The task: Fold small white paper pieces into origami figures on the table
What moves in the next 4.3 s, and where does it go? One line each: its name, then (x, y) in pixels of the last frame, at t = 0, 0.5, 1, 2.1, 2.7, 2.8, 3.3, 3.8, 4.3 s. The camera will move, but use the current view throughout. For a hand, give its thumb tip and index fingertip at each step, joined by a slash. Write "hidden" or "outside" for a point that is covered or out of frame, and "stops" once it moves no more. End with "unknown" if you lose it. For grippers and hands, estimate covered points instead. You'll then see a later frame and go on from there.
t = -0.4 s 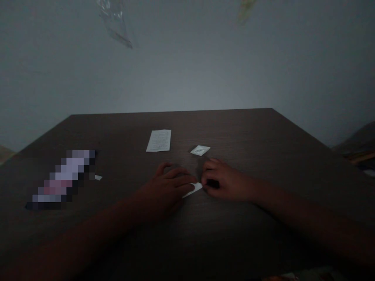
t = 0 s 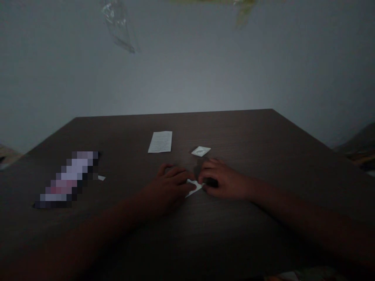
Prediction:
small folded white paper: (193, 187) (191, 189) (193, 188) (188, 178) (187, 169) (187, 168) (187, 176) (191, 177) (194, 179)
left hand: (182, 192)/(193, 191) (179, 188)/(195, 190) (183, 190)/(195, 189) (188, 182)/(190, 175) (183, 173)/(187, 166) (184, 174)/(187, 164) (189, 177)/(189, 163) (188, 179)/(190, 166) (191, 184)/(193, 168)
right hand: (205, 188)/(201, 187) (203, 186)/(201, 188) (206, 187)/(204, 189) (200, 174)/(204, 174) (190, 186)/(187, 165) (189, 186)/(186, 163) (195, 184)/(181, 173) (198, 181)/(187, 176) (193, 190)/(191, 184)

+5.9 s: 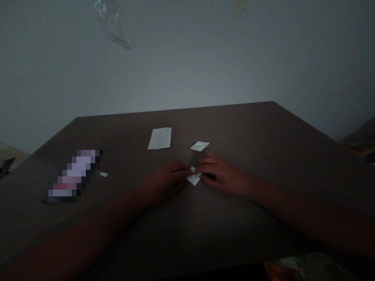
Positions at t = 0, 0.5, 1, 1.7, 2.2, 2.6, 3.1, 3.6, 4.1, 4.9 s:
left hand: (184, 180)/(193, 179) (185, 181)/(193, 181) (185, 183)/(193, 183) (185, 184)/(192, 183) (189, 184)/(188, 183) (186, 184)/(190, 183) (186, 185)/(187, 188) (187, 184)/(185, 187) (184, 186)/(188, 179) (187, 184)/(190, 186)
right hand: (199, 176)/(192, 176) (201, 178)/(195, 183) (205, 180)/(196, 185) (196, 188)/(192, 183) (196, 180)/(194, 180) (197, 180)/(196, 181) (195, 182)/(198, 185) (199, 190)/(198, 190) (199, 188)/(195, 185) (202, 184)/(196, 184)

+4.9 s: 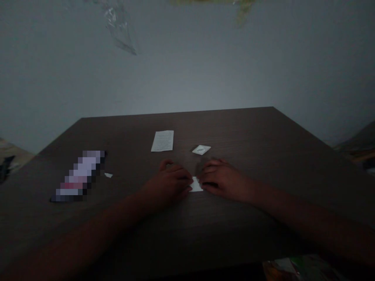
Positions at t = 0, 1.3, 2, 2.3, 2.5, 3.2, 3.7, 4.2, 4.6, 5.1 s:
left hand: (188, 186)/(191, 188) (192, 189)/(191, 183) (191, 193)/(190, 188) (190, 185)/(190, 188) (190, 183)/(189, 188) (187, 183)/(187, 187) (188, 184)/(186, 189) (190, 185)/(187, 191) (182, 184)/(189, 177) (181, 183)/(189, 176)
right hand: (202, 186)/(197, 187) (202, 192)/(201, 193) (198, 190)/(200, 191) (198, 188)/(201, 191) (199, 184)/(201, 189) (198, 182)/(202, 185) (198, 180)/(203, 184) (199, 188)/(192, 187) (198, 196)/(190, 184) (195, 205)/(189, 182)

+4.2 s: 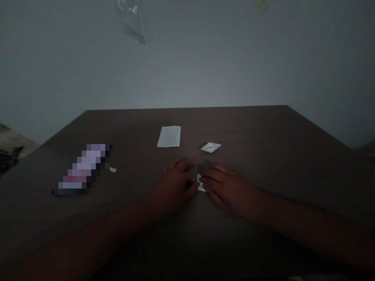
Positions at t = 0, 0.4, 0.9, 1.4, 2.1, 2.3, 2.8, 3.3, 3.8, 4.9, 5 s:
left hand: (196, 184)/(193, 190) (189, 182)/(196, 176) (188, 181)/(196, 175) (192, 188)/(196, 175) (191, 182)/(195, 183) (192, 182)/(195, 183) (192, 182)/(195, 183) (192, 184)/(197, 183) (190, 183)/(195, 188) (189, 188)/(196, 191) (189, 189)/(197, 191)
right hand: (206, 188)/(198, 186) (205, 196)/(197, 183) (202, 205)/(195, 180) (203, 205)/(197, 181) (205, 210)/(194, 187) (204, 212)/(194, 188) (202, 214)/(194, 190) (205, 211)/(194, 188) (209, 192)/(198, 184) (199, 200)/(199, 183) (199, 194)/(199, 183)

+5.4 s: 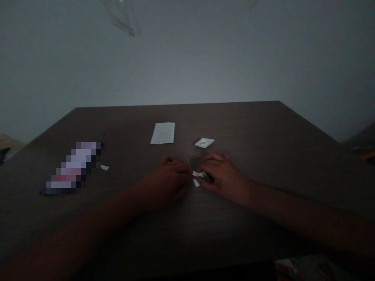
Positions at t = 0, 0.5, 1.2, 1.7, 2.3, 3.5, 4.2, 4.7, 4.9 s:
left hand: (183, 183)/(191, 186) (188, 193)/(200, 186) (187, 196)/(202, 187) (189, 197)/(203, 186) (189, 198)/(203, 187) (187, 197)/(201, 186) (180, 195)/(199, 195) (188, 187)/(194, 189) (188, 179)/(194, 171)
right hand: (196, 180)/(196, 178) (202, 167)/(200, 161) (206, 161)/(208, 160) (203, 177)/(207, 174) (204, 175)/(210, 171) (208, 166)/(209, 165) (203, 174)/(202, 172) (202, 178)/(203, 178) (202, 173)/(205, 174)

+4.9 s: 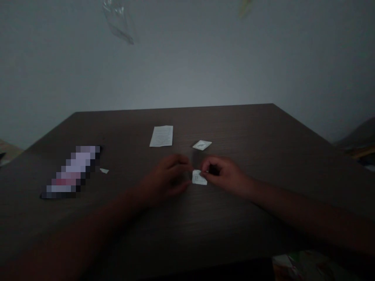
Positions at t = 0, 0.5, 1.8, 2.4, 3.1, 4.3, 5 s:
left hand: (186, 181)/(192, 173) (185, 175)/(189, 179) (191, 180)/(195, 175) (190, 176)/(192, 177) (185, 180)/(188, 184) (190, 185)/(190, 188) (192, 185)/(192, 189)
right hand: (200, 174)/(203, 175) (203, 176)/(202, 181) (201, 172)/(197, 167) (200, 174)/(199, 176) (202, 179)/(197, 184) (200, 181)/(196, 185) (200, 187)/(198, 191)

